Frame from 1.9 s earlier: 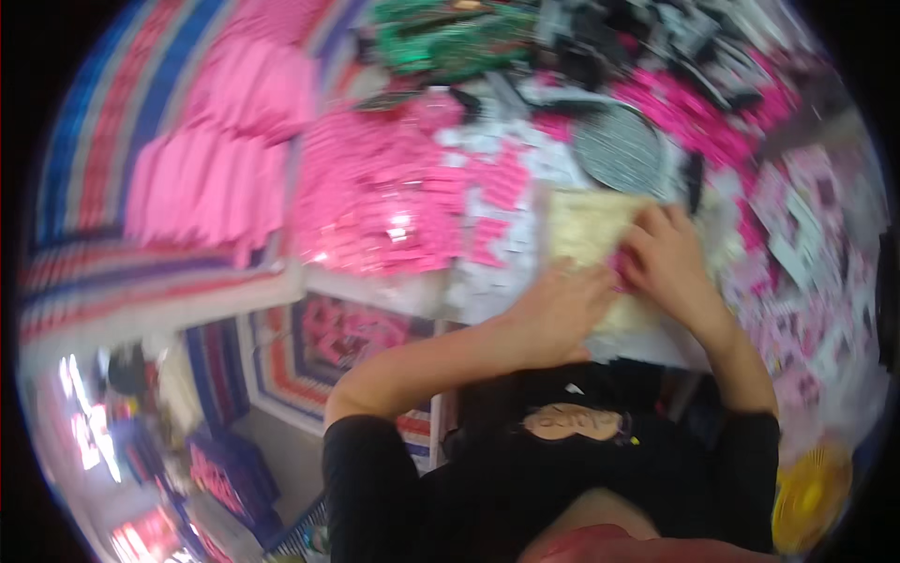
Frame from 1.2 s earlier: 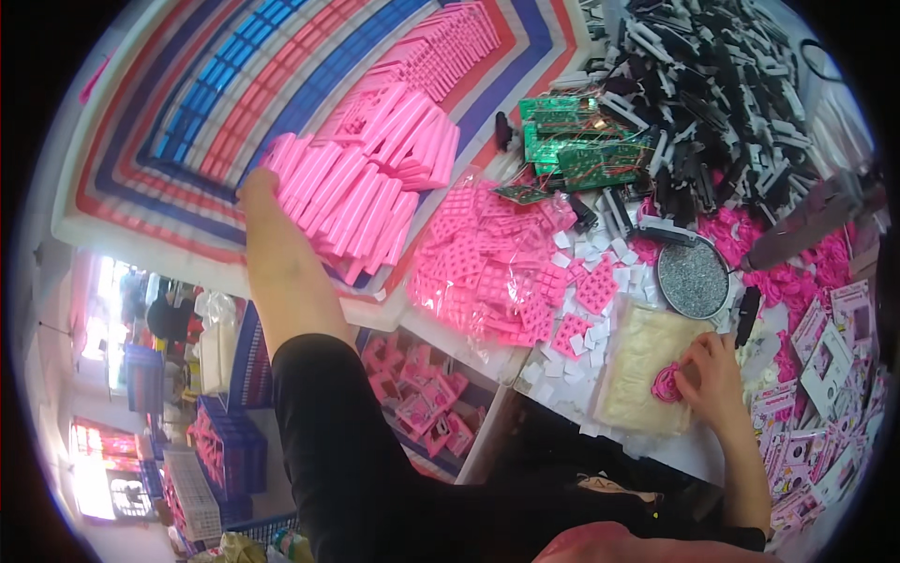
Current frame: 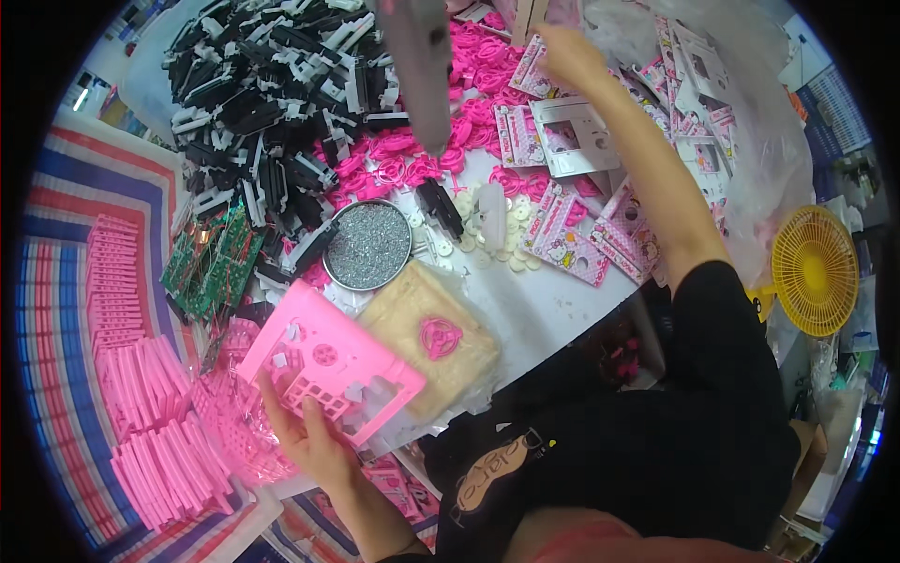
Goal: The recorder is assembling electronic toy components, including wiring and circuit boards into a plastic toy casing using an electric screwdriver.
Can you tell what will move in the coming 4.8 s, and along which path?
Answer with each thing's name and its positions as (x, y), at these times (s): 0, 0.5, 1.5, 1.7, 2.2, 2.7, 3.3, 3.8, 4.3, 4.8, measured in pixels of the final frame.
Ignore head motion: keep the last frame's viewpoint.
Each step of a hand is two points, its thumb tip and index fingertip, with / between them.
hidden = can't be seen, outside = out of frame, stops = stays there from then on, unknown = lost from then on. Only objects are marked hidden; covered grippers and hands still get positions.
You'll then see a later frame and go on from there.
pink plastic toy casing panel: (332, 366) (362, 352) (334, 362) (340, 361) (341, 373) (357, 376) (321, 375) (320, 374) (336, 347) (396, 353)
printed cartoon faceplate card: (541, 68) (500, 208) (351, 360) (358, 362) (359, 376) (374, 379) (345, 377) (345, 369) (359, 340) hidden
left hand: (306, 395)/(260, 372) (308, 392)/(340, 349) (372, 377)/(274, 357) (384, 373)/(289, 355) (392, 387)/(297, 369) (341, 370)/(302, 357) (272, 397)/(286, 369) (269, 384)/(295, 370) (325, 387)/(343, 379) (410, 413)/(415, 391)
right hand: (537, 60)/(535, 47) (497, 177)/(458, 149) (406, 376)/(376, 320) (406, 383)/(374, 326) (411, 410)/(374, 337) (418, 387)/(378, 330) (433, 400)/(392, 350) (428, 387)/(397, 354) (436, 360)/(406, 323) (478, 325)/(437, 303)

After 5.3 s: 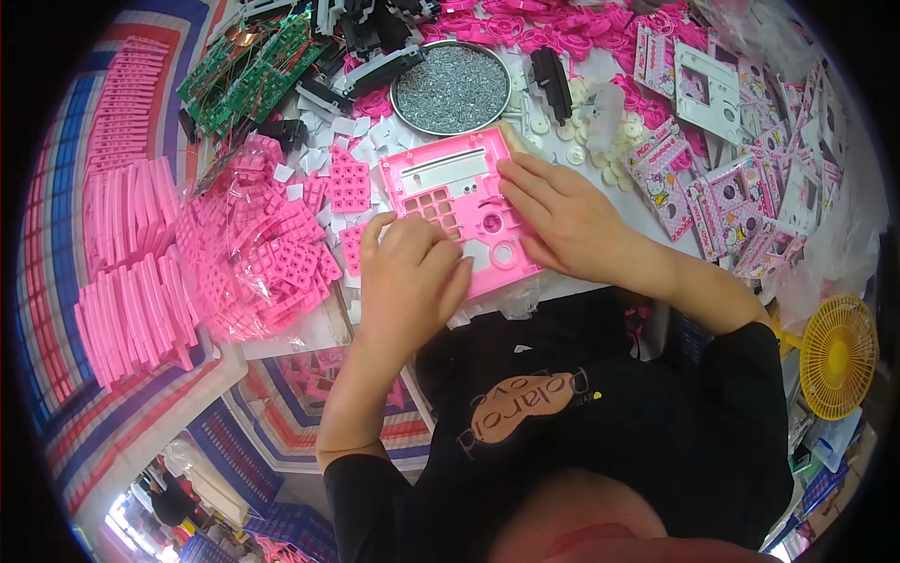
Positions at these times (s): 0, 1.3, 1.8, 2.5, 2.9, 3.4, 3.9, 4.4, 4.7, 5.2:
small white plastic disc: hidden (506, 257) (504, 239) (502, 216) stops
gray electric screwdriver: outside outside outside outside (498, 4) (703, 173) (630, 165) (608, 61) outside outside
pink button keypad: (349, 183) (349, 183) (349, 183) (349, 183) (349, 183) (349, 183) (349, 183) (366, 186) (390, 213) (449, 280)
left hand: (458, 269)/(452, 256) (512, 275)/(504, 272) (497, 268)/(489, 234) (457, 98)/(444, 96) (480, 143)/(462, 142) (508, 247)/(506, 237) (510, 247)/(496, 222) (396, 189)/(374, 175) (346, 198)/(335, 189) (415, 269)/(439, 253)
right hand: (528, 236)/(511, 184) (519, 263)/(517, 241) (509, 213)/(504, 197) (539, 145)/(549, 119) outside (591, 239)/(568, 160) (500, 216)/(510, 178) (554, 139)/(516, 97) (544, 54)/outside (471, 257)/(441, 250)

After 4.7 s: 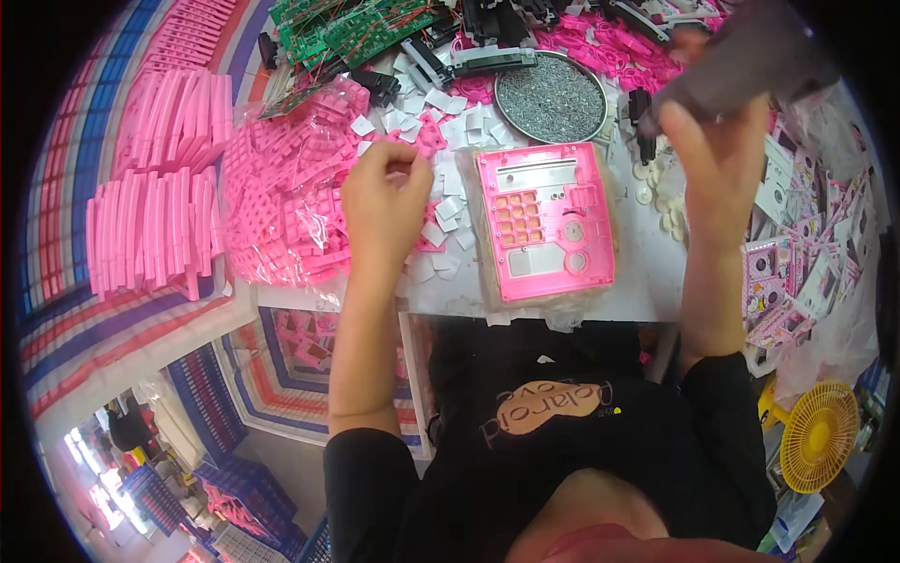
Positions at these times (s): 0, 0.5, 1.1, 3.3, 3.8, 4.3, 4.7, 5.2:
gray electric screwdriver: (738, 68) (746, 51) (754, 30) stops
pink button keypad: (475, 195) (528, 275) (523, 217) stops
brown-backed circuit board with wires: hidden hidden hidden hidden (501, 203) (519, 242) (574, 208) (419, 174)
left hand: (428, 167)/(417, 155) (494, 256)/(518, 247) (458, 257)/(462, 241) unknown
right hand: (683, 107)/(704, 60) (552, 260)/(535, 244) (527, 206)/(521, 181) (572, 245)/(534, 158) (520, 182)/(502, 156) (574, 180)/(562, 199) (608, 128)/(575, 150) (548, 145)/(518, 145)

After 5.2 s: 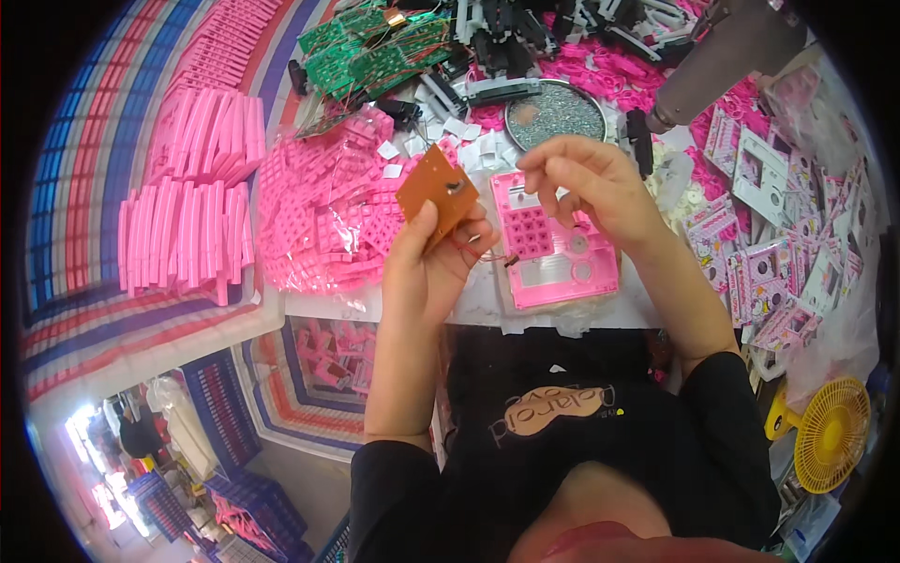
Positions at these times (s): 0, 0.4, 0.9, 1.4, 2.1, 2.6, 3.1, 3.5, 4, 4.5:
brown-backed circuit board with wires: (437, 193) (409, 184) (391, 179) (462, 207) (506, 264) (492, 262) (539, 303) (590, 330) (567, 322) (535, 293)
left hand: (415, 204)/(456, 189) (384, 197)/(407, 176) (360, 187)/(402, 163) (448, 215)/(457, 164) (471, 273)/(495, 247) (470, 270)/(480, 221) (516, 308)/(538, 293) (559, 344)/(578, 327) (559, 348)/(572, 333) (537, 317)/(559, 308)
right hand: (545, 163)/(520, 165) (515, 252)/(493, 207) (497, 287)/(483, 276) (504, 266)/(496, 253) (594, 218)/(572, 181) (525, 212)/(507, 230) (653, 349)/(641, 345) (627, 319)/(622, 322) (586, 333)/(553, 313) (617, 322)/(603, 270)

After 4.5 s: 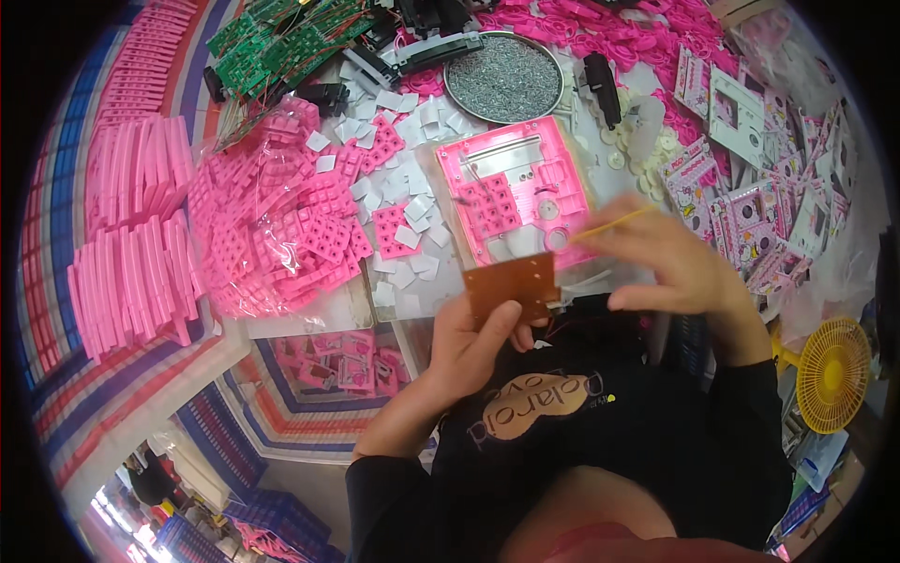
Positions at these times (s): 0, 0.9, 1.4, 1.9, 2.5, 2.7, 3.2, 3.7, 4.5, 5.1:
gray electric screwdriver: (708, 21) (708, 21) (708, 21) (708, 21) (708, 21) (708, 21) (640, 70) (645, 154) (621, 111) (694, 116)
brown-backed circuit board with wires: (510, 289) (493, 203) (492, 196) (491, 203) (495, 191) (489, 207) stops
left hand: (514, 303)/(537, 288) (509, 274)/(492, 231) (515, 280)/(496, 233) (522, 66)/(509, 64) (493, 197)/(478, 214) (490, 237)/(487, 241) (501, 232)/(498, 228) (500, 229)/(497, 225) (506, 237)/(498, 233) (516, 222)/(508, 220)
right hand: (606, 298)/(583, 242) (497, 186)/(478, 137) (530, 256)/(507, 213) (529, 256)/(501, 216) (526, 251)/(504, 214) (610, 166)/(596, 130) (521, 157)/(492, 76) (501, 217)/(489, 159) (494, 163)/(495, 120) (555, 171)/(528, 96)

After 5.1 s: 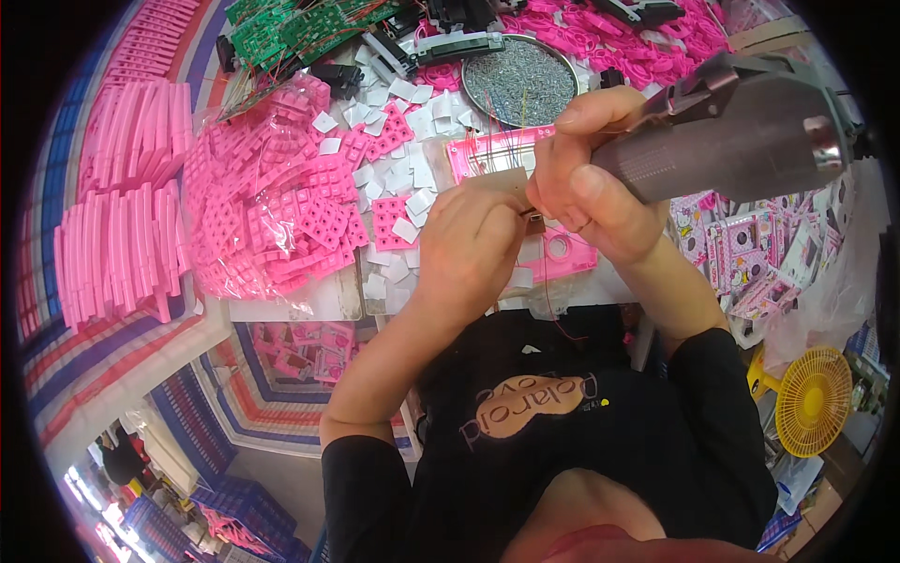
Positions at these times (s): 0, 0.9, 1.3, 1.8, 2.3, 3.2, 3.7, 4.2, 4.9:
gray electric screwdriver: (717, 141) (654, 115) (673, 99) (728, 133) (654, 175) (688, 148) (566, 102) (720, 22) hidden
left hand: (519, 226)/(512, 223) (499, 233)/(494, 234) (504, 221)/(506, 216) (529, 123)/(522, 112) (502, 63)/(496, 65) (498, 248)/(485, 240) (518, 273)/(501, 267) (484, 243)/(486, 249) (489, 262)/(486, 261)
right hand: (579, 177)/(559, 100) (522, 148)/(529, 118) (536, 156)/(527, 106) (609, 163)/(596, 99) (506, 234)/(510, 187) (517, 222)/(507, 169) (437, 179)/(448, 156) (511, 250)/(500, 200) (513, 239)/(499, 215)

